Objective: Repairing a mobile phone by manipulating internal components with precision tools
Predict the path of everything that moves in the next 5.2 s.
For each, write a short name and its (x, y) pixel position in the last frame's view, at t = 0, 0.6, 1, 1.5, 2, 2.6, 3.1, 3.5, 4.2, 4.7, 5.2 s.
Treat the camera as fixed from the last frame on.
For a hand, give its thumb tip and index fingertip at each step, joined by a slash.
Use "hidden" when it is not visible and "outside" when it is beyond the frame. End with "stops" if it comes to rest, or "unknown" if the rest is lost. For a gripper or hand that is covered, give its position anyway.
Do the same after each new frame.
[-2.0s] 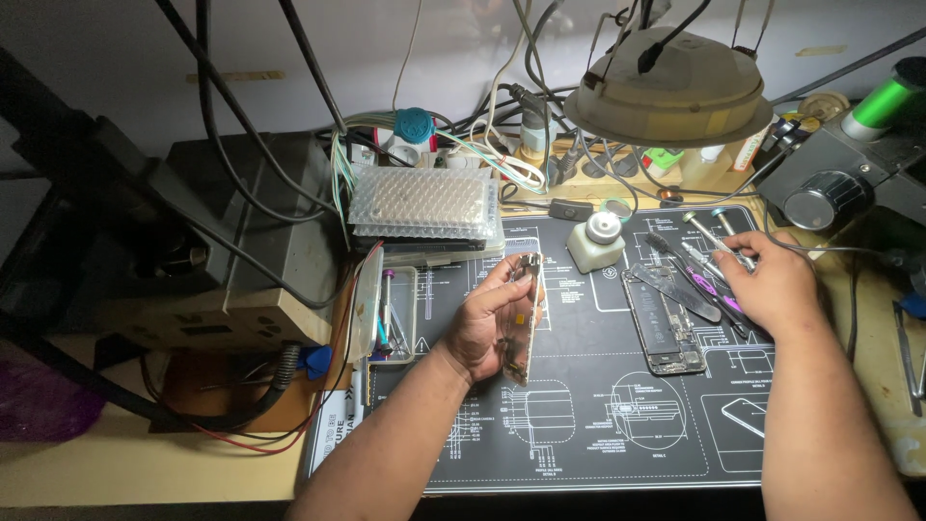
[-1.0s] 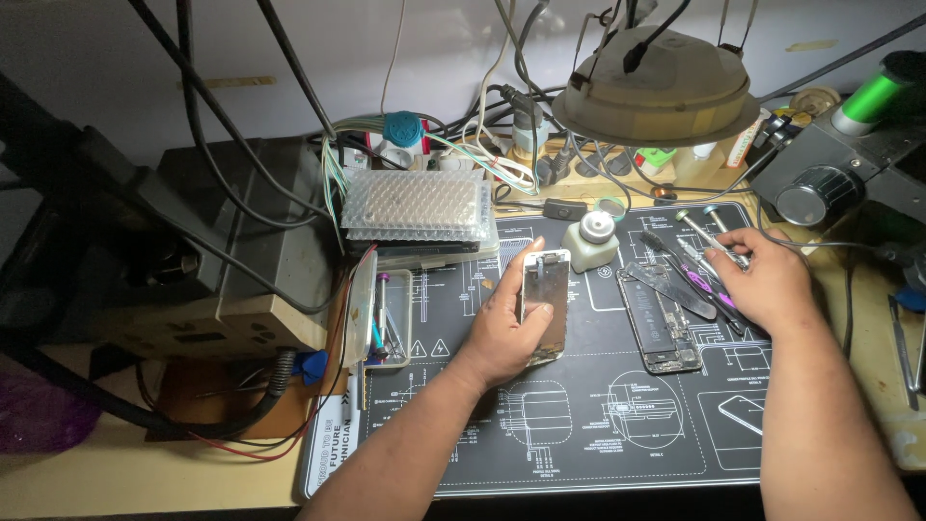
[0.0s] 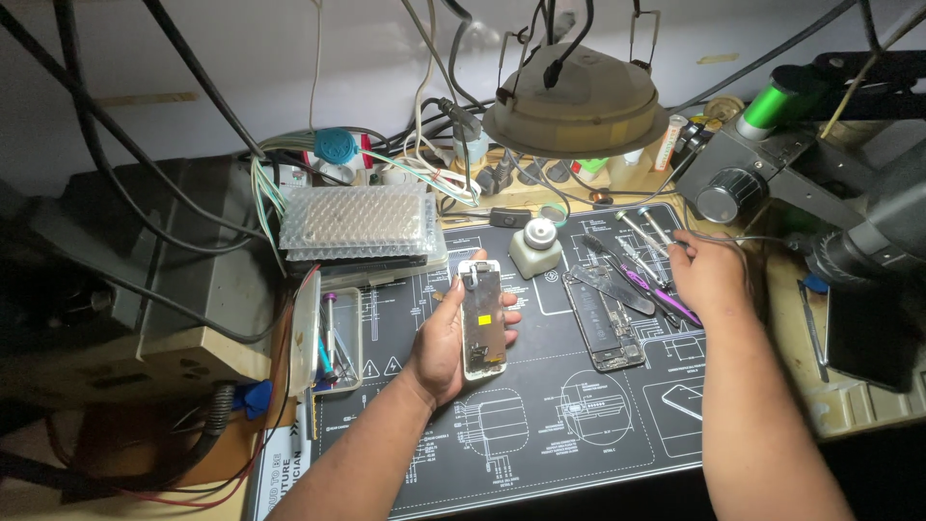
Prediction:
silver screwdriver with blue cap: (658, 232) (632, 228) (627, 235) (607, 249) (616, 367) (620, 271) (640, 298) (571, 300) (523, 325) (512, 326) (510, 326)
left hand: (457, 280)/(484, 257) (447, 272)/(505, 272) (435, 269)/(487, 262) (435, 269)/(485, 261) (438, 271)/(488, 261) (435, 271)/(484, 261) (446, 275)/(486, 264) (487, 298)/(486, 290) (486, 316)/(446, 279) stops
right hand: (672, 249)/(677, 240) (644, 249)/(644, 249) (630, 260)/(630, 242) (617, 275)/(618, 253) (640, 368)/(637, 333) (643, 301)/(621, 243) (642, 308)/(617, 273) (570, 326)/(564, 304) (514, 355)/(523, 292) (513, 348)/(507, 298) (512, 350)/(504, 300)

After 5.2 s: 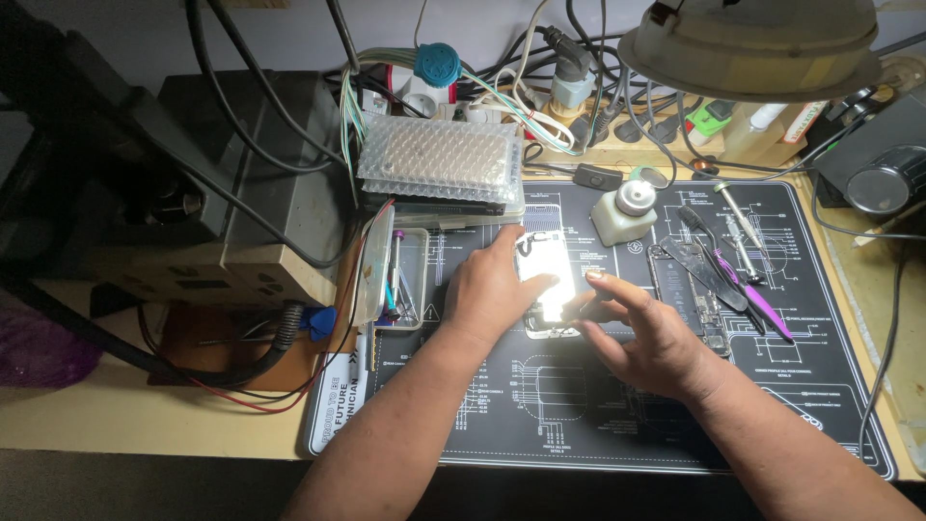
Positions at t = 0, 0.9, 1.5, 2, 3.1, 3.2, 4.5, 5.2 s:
white phone screen assembly: (548, 284) (548, 284) (548, 285) (546, 283) (554, 297) (554, 299) (546, 316) (546, 319)
silver screwdriver with blue cap: (586, 297) (562, 317) (579, 301) (579, 308) (579, 320) (579, 314) (787, 257) (667, 267)
left hand: (549, 281)/(521, 234) (546, 281)/(522, 235) (547, 281)/(521, 234) (544, 276)/(522, 234) (546, 284)/(535, 245) (546, 284)/(535, 245) (523, 303)/(564, 275) (500, 313)/(558, 286)
right hand: (583, 322)/(587, 268) (577, 329)/(564, 305) (585, 324)/(579, 285) (582, 326)/(576, 290) (584, 337)/(573, 305) (588, 336)/(575, 299) (759, 249)/(790, 202) (672, 263)/(673, 253)

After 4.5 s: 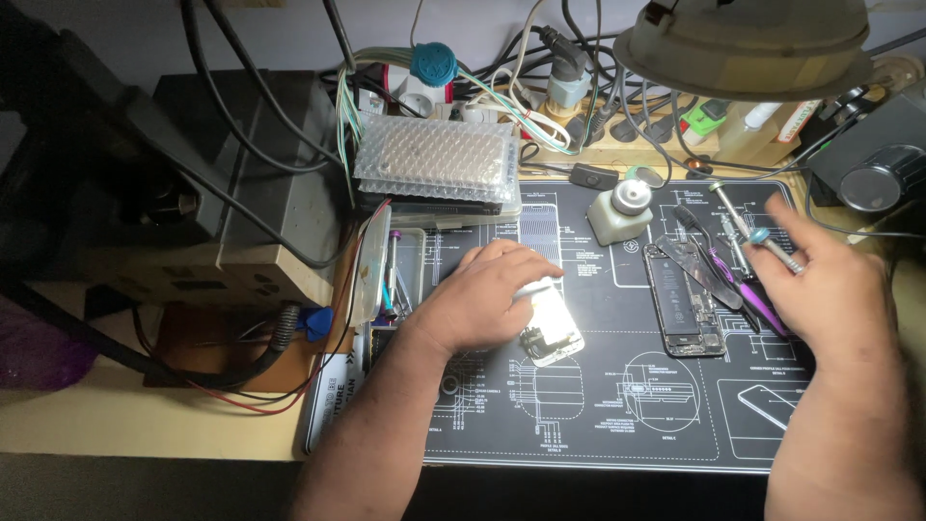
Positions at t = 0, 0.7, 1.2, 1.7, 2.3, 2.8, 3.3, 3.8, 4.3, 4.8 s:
silver screwdriver with blue cap: (783, 256) (665, 266) (769, 239) (700, 274) (626, 284) (619, 284) (614, 285) (612, 287) (613, 286) (618, 282)
left hand: (522, 303)/(562, 274) (498, 313)/(556, 286) (507, 336)/(549, 283) (529, 337)/(537, 280) (545, 335)/(526, 276) stops
right hand: (756, 249)/(786, 201) (669, 263)/(670, 253) (770, 258)/(783, 239) (684, 291)/(678, 264) (625, 294)/(650, 241) (620, 293)/(641, 240) (616, 297)/(624, 250) (614, 297)/(620, 254) (611, 301)/(622, 252) (612, 303)/(634, 245)

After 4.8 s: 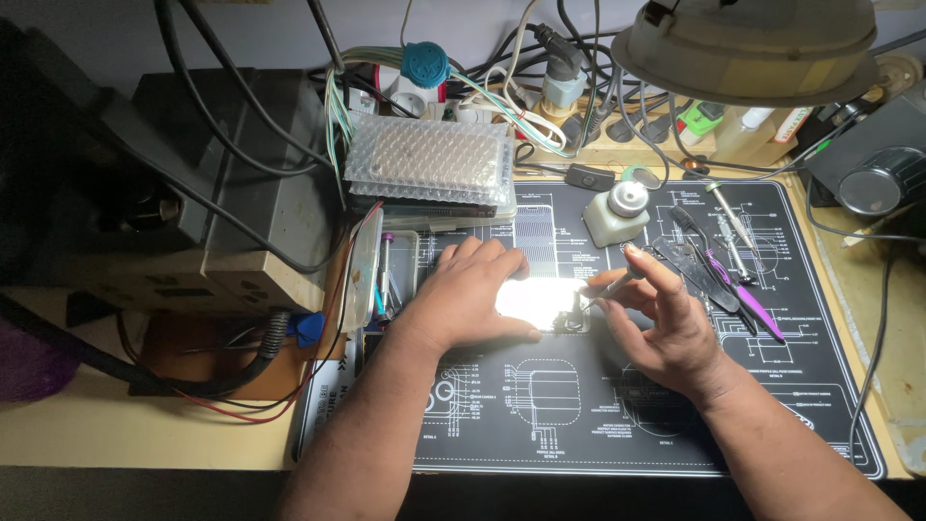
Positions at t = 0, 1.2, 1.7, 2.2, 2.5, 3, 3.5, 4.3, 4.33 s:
dark metal tweezers: hidden hidden (686, 258) (690, 261) (695, 319) (751, 256) (804, 292) (658, 358) (650, 358)
right hand: (607, 306)/(629, 248) (661, 273)/(652, 265) (698, 265)/(708, 269) (708, 251)/(709, 245) (705, 282)/(693, 268) (768, 232)/(793, 230) (791, 243)/(795, 199) (634, 347)/(630, 320) (627, 353)/(627, 323)

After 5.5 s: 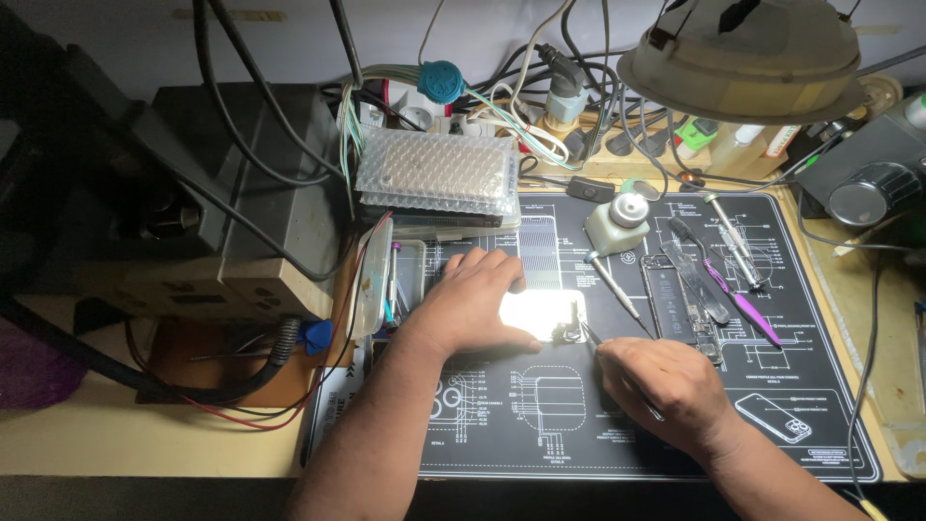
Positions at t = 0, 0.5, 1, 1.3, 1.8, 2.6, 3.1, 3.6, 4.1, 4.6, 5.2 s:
dark metal tweezers: (627, 376) (625, 377) (622, 376) (618, 376) (644, 348) (646, 347) (646, 336) (626, 317) (648, 295) (581, 257) (587, 265)
right hand: (607, 365)/(602, 352) (608, 358)/(602, 357) (608, 359)/(600, 357) (606, 362)/(600, 355) (615, 350)/(616, 340) (617, 347)/(617, 339) (620, 335)/(612, 331) (610, 324)/(611, 321) (622, 298)/(614, 296) (563, 260)/(556, 257) (571, 268)/(561, 256)

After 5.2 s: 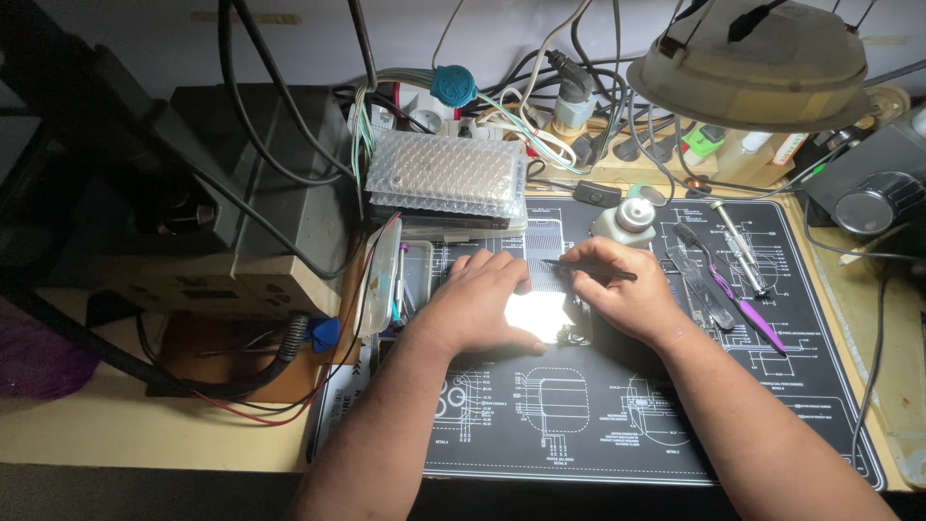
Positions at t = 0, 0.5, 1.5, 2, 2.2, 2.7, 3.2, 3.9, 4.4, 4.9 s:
dark metal tweezers: (592, 269) (590, 260) (663, 336) (647, 334) (648, 334) (651, 332) (654, 288) (596, 251) (649, 317) (664, 335)
left hand: (549, 353)/(524, 295) (548, 294)/(545, 265) (541, 352)/(539, 292) (543, 350)/(538, 295) (542, 350)/(537, 296) (543, 351)/(537, 295) (543, 351)/(537, 296) (543, 351)/(537, 297) (543, 349)/(537, 296) (537, 350)/(542, 291)
right hand: (576, 272)/(566, 260) (573, 267)/(567, 258) (624, 328)/(629, 326) (614, 330)/(617, 327) (613, 329)/(616, 326) (616, 326)/(618, 322) (620, 282)/(623, 279) (567, 255)/(568, 251) (618, 314)/(618, 305) (633, 332)/(634, 324)

